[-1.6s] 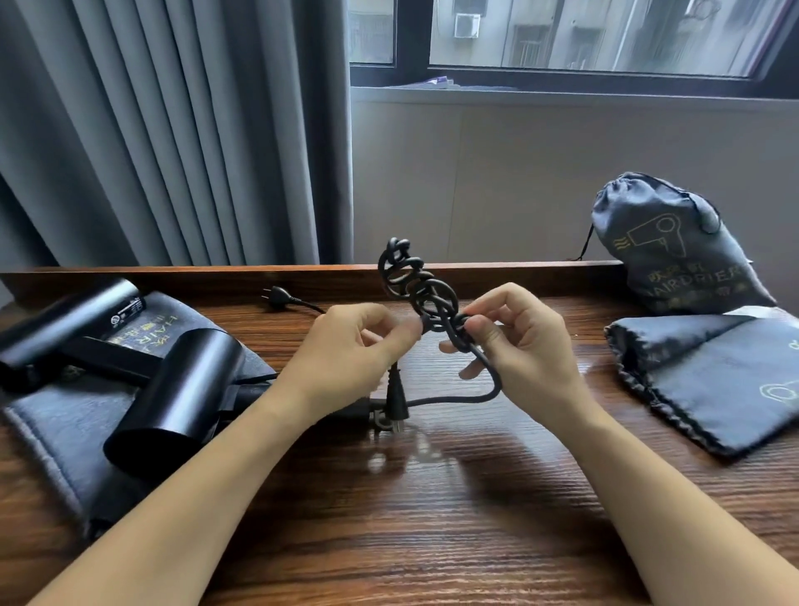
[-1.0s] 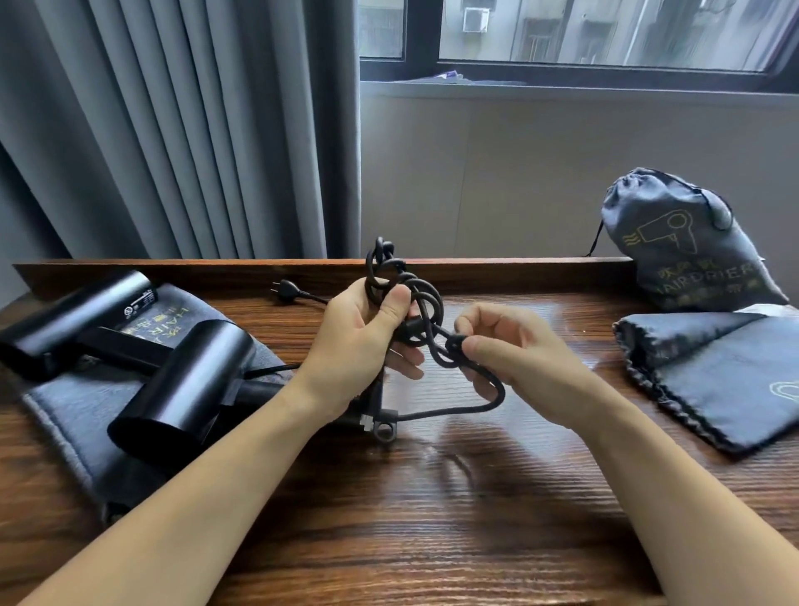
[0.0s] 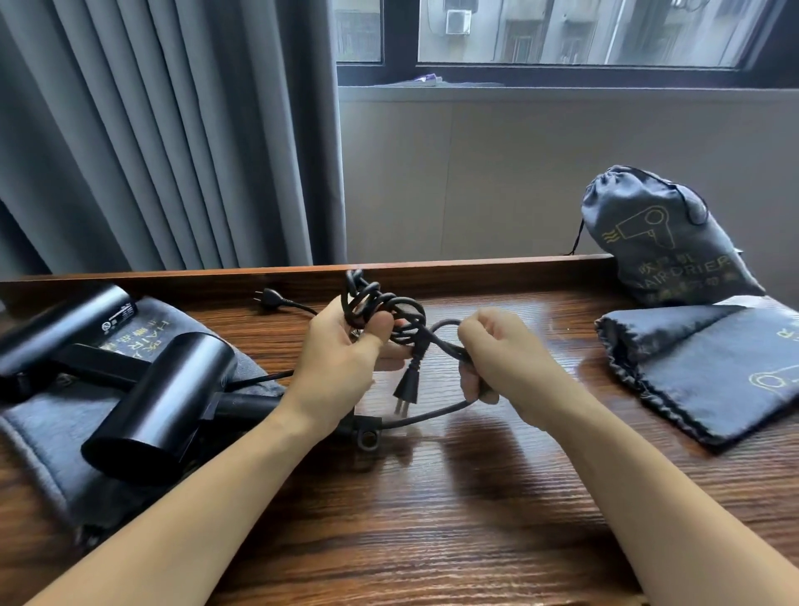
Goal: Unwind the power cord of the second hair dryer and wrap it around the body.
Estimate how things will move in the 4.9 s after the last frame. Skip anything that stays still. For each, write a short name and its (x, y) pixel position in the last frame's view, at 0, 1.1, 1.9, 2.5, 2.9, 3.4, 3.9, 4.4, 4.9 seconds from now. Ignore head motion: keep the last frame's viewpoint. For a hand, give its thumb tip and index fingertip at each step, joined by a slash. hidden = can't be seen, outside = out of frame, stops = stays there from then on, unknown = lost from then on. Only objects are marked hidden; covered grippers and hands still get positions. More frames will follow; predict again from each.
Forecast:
black hair dryer power cord: (402, 325) (404, 323) (397, 338) (426, 352) (414, 359) (426, 386) (425, 356) (425, 372) (412, 351)
left hand: (383, 314)/(393, 305) (389, 318)/(395, 320) (356, 341)/(350, 283) (432, 335)/(423, 351) (415, 337)/(415, 355) (432, 369)/(428, 382) (410, 326)/(415, 347) (419, 352)/(411, 377) (390, 328)/(401, 349)
right hand: (471, 336)/(467, 349) (492, 318)/(494, 313) (467, 298)/(459, 300) (432, 337)/(432, 320) (437, 357)/(457, 337) (444, 357)/(436, 362) (437, 319)/(437, 337) (431, 337)/(426, 356) (436, 319)/(431, 335)

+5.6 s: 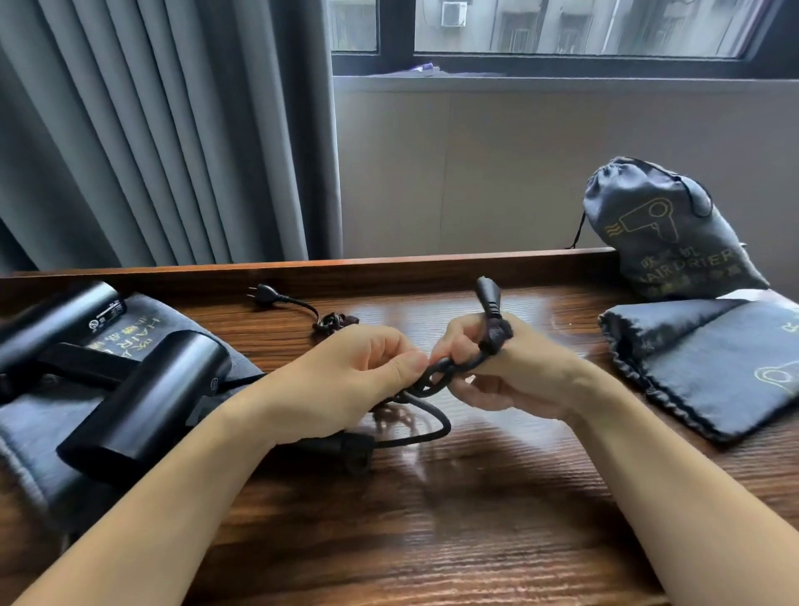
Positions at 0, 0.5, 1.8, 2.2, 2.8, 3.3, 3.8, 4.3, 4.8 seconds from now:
black hair dryer power cord: (426, 382) (416, 374) (401, 354) (388, 346) (395, 348) (408, 360) (402, 354) (405, 371) (415, 373)
left hand: (429, 354)/(422, 385) (411, 336)/(395, 376) (393, 305)/(385, 340) (372, 291)/(380, 331) (371, 299)/(389, 332) (390, 316)/(389, 356) (376, 301)/(372, 350) (413, 340)/(420, 343) (419, 340)/(410, 357)
right hand: (448, 363)/(455, 364) (433, 355)/(432, 353) (471, 313)/(426, 342) (489, 314)/(404, 323) (446, 323)/(400, 308) (421, 360)/(430, 344) (437, 341)/(414, 329) (450, 351)/(432, 345) (425, 373)/(436, 358)

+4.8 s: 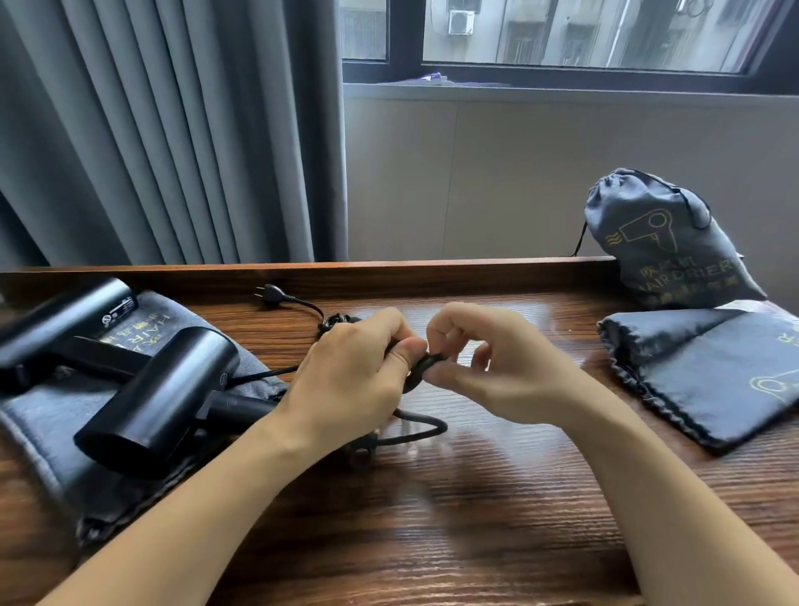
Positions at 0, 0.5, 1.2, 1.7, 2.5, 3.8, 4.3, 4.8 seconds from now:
black hair dryer power cord: (418, 372) (409, 379) (394, 357) (404, 358) (394, 370) (391, 336) (396, 352) (408, 357)
left hand: (422, 340)/(414, 356) (407, 321)/(407, 349) (357, 298)/(374, 318) (365, 300)/(373, 301) (412, 317)/(403, 321) (357, 297)/(378, 298) (382, 310)/(399, 323) (395, 354)/(396, 339)
right hand: (428, 373)/(439, 358) (431, 341)/(436, 338) (426, 353)/(429, 347) (443, 321)/(455, 336) (407, 372)/(420, 383) (465, 303)/(473, 309) (461, 343)/(428, 326) (456, 337)/(437, 331)

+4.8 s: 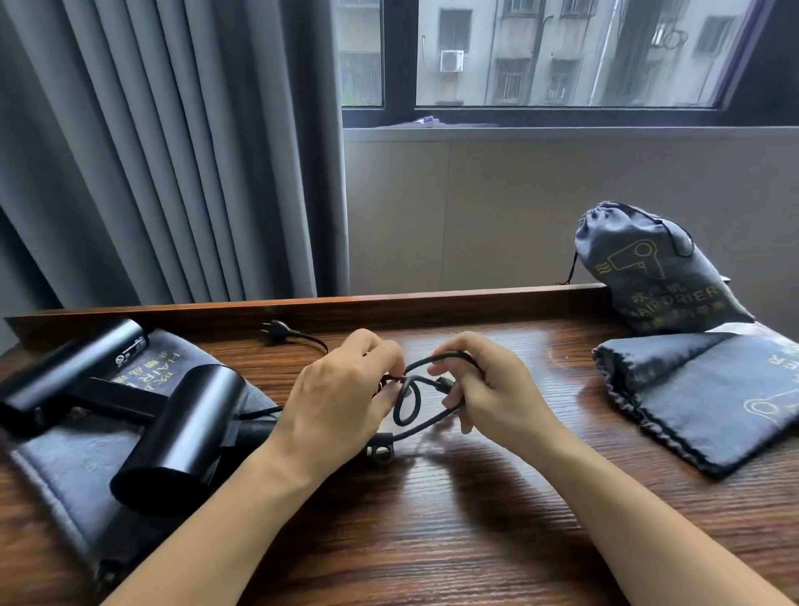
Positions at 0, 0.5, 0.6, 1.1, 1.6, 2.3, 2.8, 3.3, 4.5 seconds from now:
black hair dryer power cord: (411, 390) (392, 368) (390, 368) (370, 374) (398, 397) (440, 368) (457, 344) (495, 328) (440, 418)
left hand: (398, 388)/(398, 374) (355, 353)/(360, 348) (353, 344)/(361, 342) (341, 321)/(348, 334) (405, 356)/(398, 358) (438, 385)/(434, 383) (368, 324)/(367, 367) (338, 346)/(342, 366) (422, 393)/(434, 383)
right hand: (456, 369)/(437, 364) (450, 363)/(458, 365) (446, 370)/(452, 374) (444, 390)/(423, 371) (407, 390)/(413, 415) (442, 345)/(473, 378) (470, 329)/(493, 363) (520, 308)/(527, 337) (437, 381)/(430, 377)

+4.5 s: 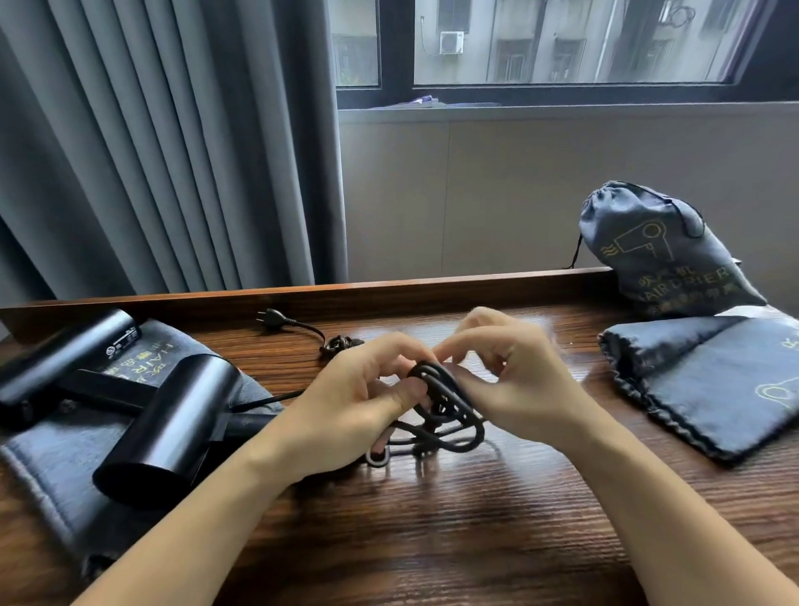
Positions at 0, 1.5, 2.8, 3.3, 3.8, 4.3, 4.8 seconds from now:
black hair dryer power cord: (439, 407) (444, 388) (408, 414) (409, 448) (414, 407) (398, 408) (383, 398)
left hand: (421, 382)/(433, 372) (394, 372)/(392, 365) (368, 373)/(371, 355) (398, 394)/(393, 385) (391, 362)/(383, 351) (374, 323)/(390, 345) (354, 327)/(360, 339)
right hand: (437, 370)/(429, 365) (484, 320)/(483, 323) (454, 340)/(450, 351) (407, 399)/(408, 375) (453, 349)/(455, 366) (470, 322)/(464, 337) (514, 308)/(502, 319)

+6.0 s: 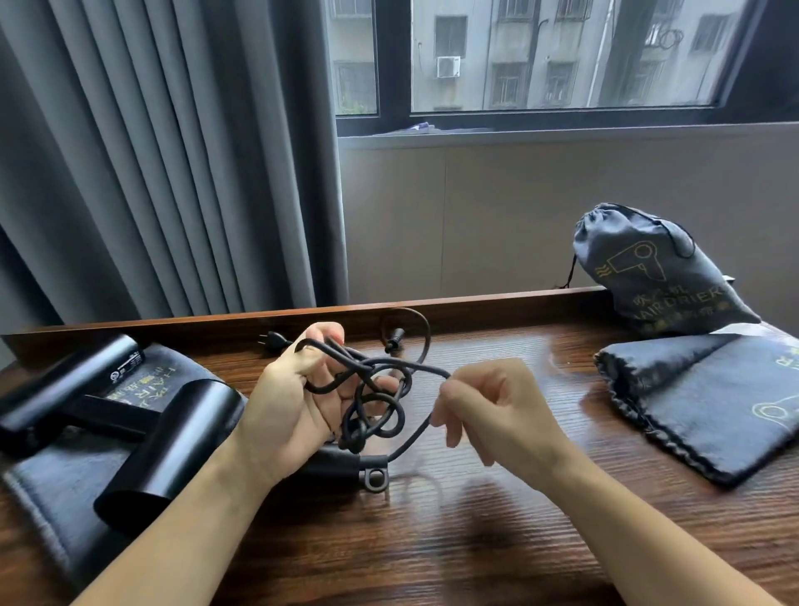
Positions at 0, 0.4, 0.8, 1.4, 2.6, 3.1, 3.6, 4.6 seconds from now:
black hair dryer power cord: (371, 390) (395, 404) (413, 412) (417, 417) (432, 419) (435, 435) (426, 421) (410, 437)
left hand: (327, 330)/(348, 339) (351, 346)/(363, 362) (340, 453)/(393, 413) (410, 419)/(411, 413) (391, 395)/(402, 378) (432, 409)/(424, 390) (409, 396)/(398, 403) (364, 379)/(365, 363)
right hand: (448, 391)/(443, 427) (409, 397)/(412, 402) (426, 381)/(440, 391) (428, 405)/(428, 401) (466, 392)/(426, 354) (459, 398)/(413, 349) (450, 395)/(410, 371) (454, 386)/(424, 382)

